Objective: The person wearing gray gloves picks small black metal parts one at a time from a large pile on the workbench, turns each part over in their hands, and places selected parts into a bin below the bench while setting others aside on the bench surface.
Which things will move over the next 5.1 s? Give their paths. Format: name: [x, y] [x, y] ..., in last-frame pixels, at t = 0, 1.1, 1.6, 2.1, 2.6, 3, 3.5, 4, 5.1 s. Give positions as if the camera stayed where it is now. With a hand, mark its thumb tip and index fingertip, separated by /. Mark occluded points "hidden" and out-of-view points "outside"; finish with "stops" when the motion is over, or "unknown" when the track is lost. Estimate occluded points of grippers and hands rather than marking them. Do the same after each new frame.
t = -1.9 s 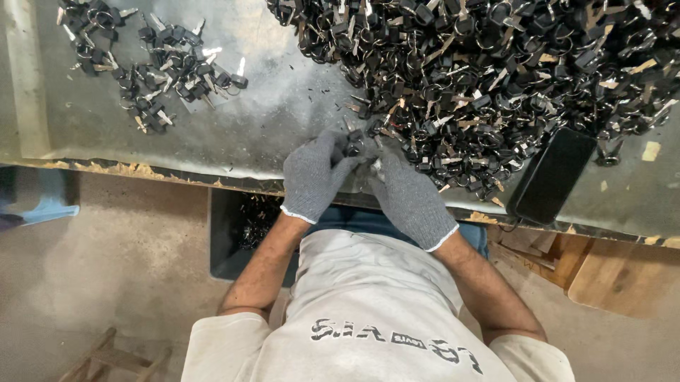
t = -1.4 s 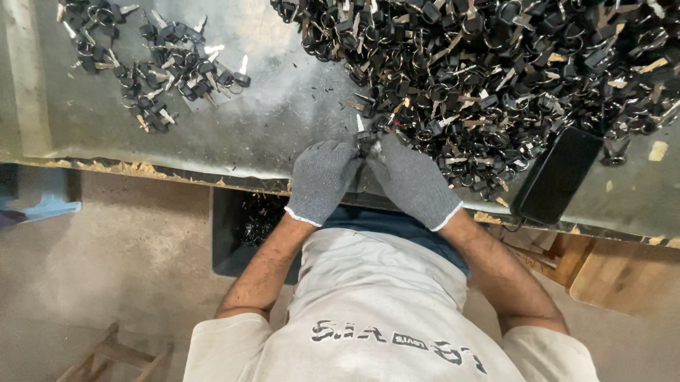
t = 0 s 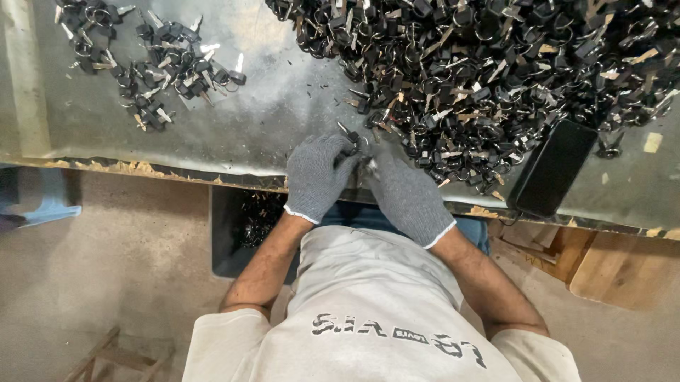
black-headed keys on a ring: [354, 141] [364, 142] [364, 137] [362, 157] [365, 154] [209, 101] stops
black-headed keys on a ring: [361, 103] [361, 103] [361, 103] [361, 103] [361, 103] [359, 98] [370, 147] [367, 144] [371, 148]
left hand: [356, 158]/[349, 151] [352, 161]/[352, 156] [349, 166]/[358, 145] [353, 166]/[346, 160] [353, 168]/[348, 169] [366, 109]/[357, 89] [357, 162]/[357, 142] [349, 164]/[351, 147] [355, 162]/[359, 149]
right hand: [370, 179]/[379, 152] [371, 165]/[379, 154] [365, 172]/[371, 157] [375, 178]/[384, 175] [376, 168]/[382, 154] [368, 170]/[379, 143] [377, 179]/[390, 143] [374, 165]/[382, 161] [380, 161]/[385, 153]

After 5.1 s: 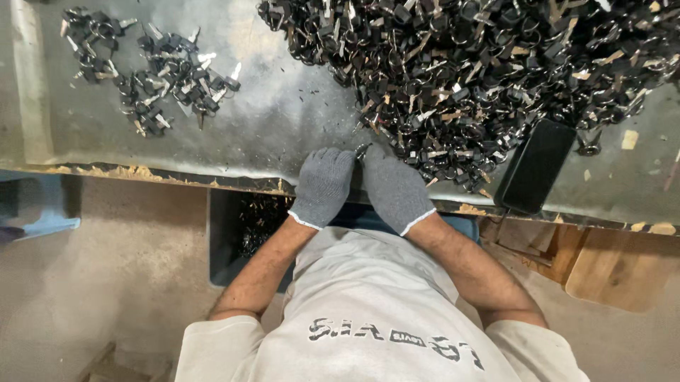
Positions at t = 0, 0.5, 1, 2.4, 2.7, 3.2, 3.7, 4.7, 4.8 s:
black-headed keys on a ring: hidden hidden hidden [373, 147] [363, 153] [365, 153] [234, 126] [177, 139] [177, 139]
left hand: [348, 166]/[351, 153] [346, 168]/[354, 149] [352, 173]/[347, 171] [366, 152]/[383, 132] [356, 162]/[349, 153] [352, 168]/[353, 156] [352, 136]/[341, 117] [343, 167]/[346, 155] [344, 167]/[346, 156]
right hand: [373, 164]/[377, 157] [357, 175]/[366, 163] [373, 179]/[379, 170] [355, 199]/[366, 178] [373, 177]/[386, 160] [367, 170]/[376, 156] [367, 172]/[376, 145] [362, 170]/[372, 151] [369, 164]/[376, 161]

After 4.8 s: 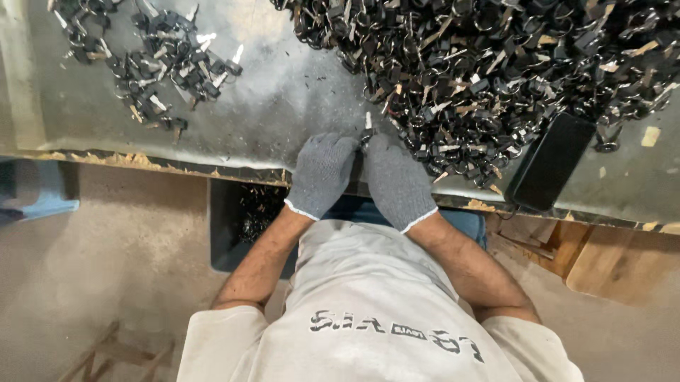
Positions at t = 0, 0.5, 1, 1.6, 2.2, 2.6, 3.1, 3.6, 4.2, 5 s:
black-headed keys on a ring: hidden [372, 142] [362, 137] [365, 131] [361, 137] [364, 141] [361, 136] [365, 139] [361, 134] [360, 137]
left hand: [349, 156]/[352, 145] [365, 136]/[373, 120] [350, 150]/[350, 132] [350, 150]/[352, 141] [351, 148]/[355, 136] [351, 156]/[353, 146] [349, 154]/[350, 125] [346, 152]/[355, 134] [352, 153]/[352, 129] [349, 159]/[352, 141]
right hand: [375, 154]/[382, 150] [358, 189]/[370, 174] [365, 164]/[376, 138] [376, 150]/[380, 146] [374, 153]/[380, 146] [374, 157]/[385, 154] [370, 155]/[381, 146] [361, 163]/[370, 151] [379, 170]/[387, 158] [365, 161]/[374, 137]

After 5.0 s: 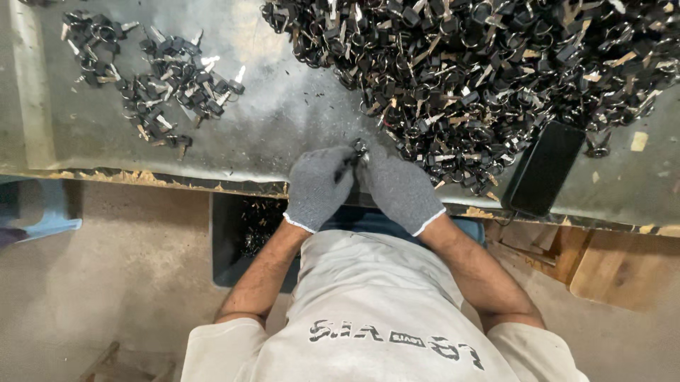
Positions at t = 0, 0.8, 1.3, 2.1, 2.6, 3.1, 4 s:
black-headed keys on a ring: [358, 150] [201, 117] stops
black-headed keys on a ring: hidden [351, 141] [364, 154] [352, 141] [357, 144] stops
left hand: [348, 171]/[351, 154] [344, 160]/[343, 126] [357, 165]/[358, 145] [352, 162]/[354, 142] [351, 162]/[350, 132] [349, 163]/[351, 154] [347, 167]/[347, 137]
right hand: [364, 173]/[372, 149] [368, 175]/[377, 154] [369, 178]/[380, 149] [380, 172]/[384, 155] [364, 172]/[374, 155] [373, 163]/[374, 146] [369, 175]/[375, 156]

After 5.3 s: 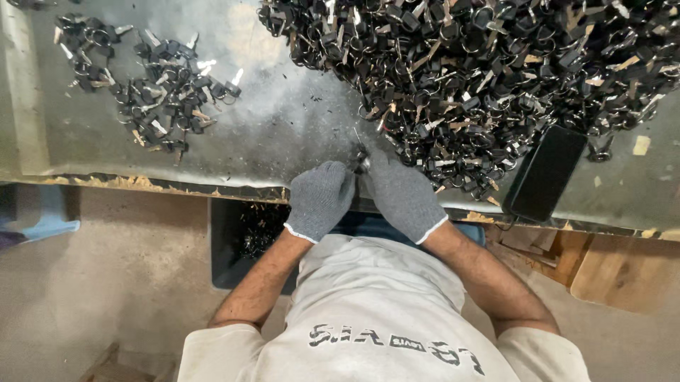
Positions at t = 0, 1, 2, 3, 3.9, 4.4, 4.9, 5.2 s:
black-headed keys on a ring: [360, 155] [356, 157] [361, 144] [363, 158] [248, 87] stops
black-headed keys on a ring: hidden hidden hidden hidden [374, 135] [350, 152] [352, 145] [355, 150]
left hand: [352, 176]/[342, 177] [345, 164]/[347, 154] [342, 173]/[347, 143] [352, 175]/[345, 175] [362, 151]/[367, 139] [344, 172]/[334, 144] [339, 178]/[342, 160] [343, 170]/[341, 150]
right hand: [366, 182]/[373, 147] [372, 169]/[374, 161] [366, 174]/[376, 164] [377, 172]/[384, 158] [367, 200]/[377, 185] [362, 195]/[373, 174] [365, 175]/[364, 166] [359, 185]/[369, 156]

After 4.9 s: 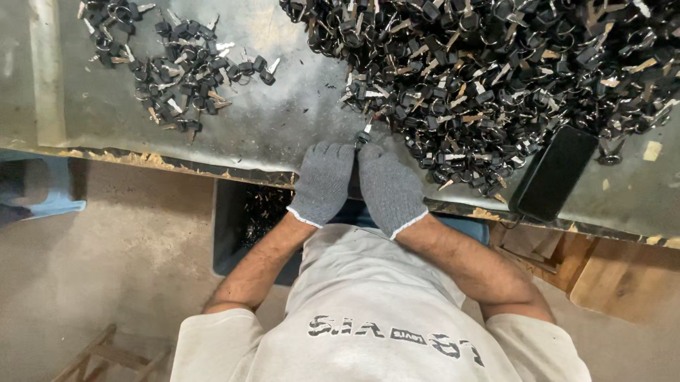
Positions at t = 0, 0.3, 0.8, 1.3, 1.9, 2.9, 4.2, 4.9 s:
black-headed keys on a ring: hidden hidden hidden hidden hidden [375, 152] [368, 142] [358, 158]
left hand: [347, 169]/[351, 151] [351, 160]/[351, 141] [354, 165]/[352, 160] [352, 169]/[350, 141] [351, 171]/[353, 158] [372, 159]/[379, 136] [351, 165]/[358, 138] [358, 170]/[354, 167]
right hand: [373, 167]/[373, 158] [367, 176]/[379, 148] [368, 174]/[378, 160] [376, 181]/[386, 160] [370, 176]/[379, 163] [357, 203]/[363, 180] [368, 173]/[382, 171] [382, 174]/[391, 168]

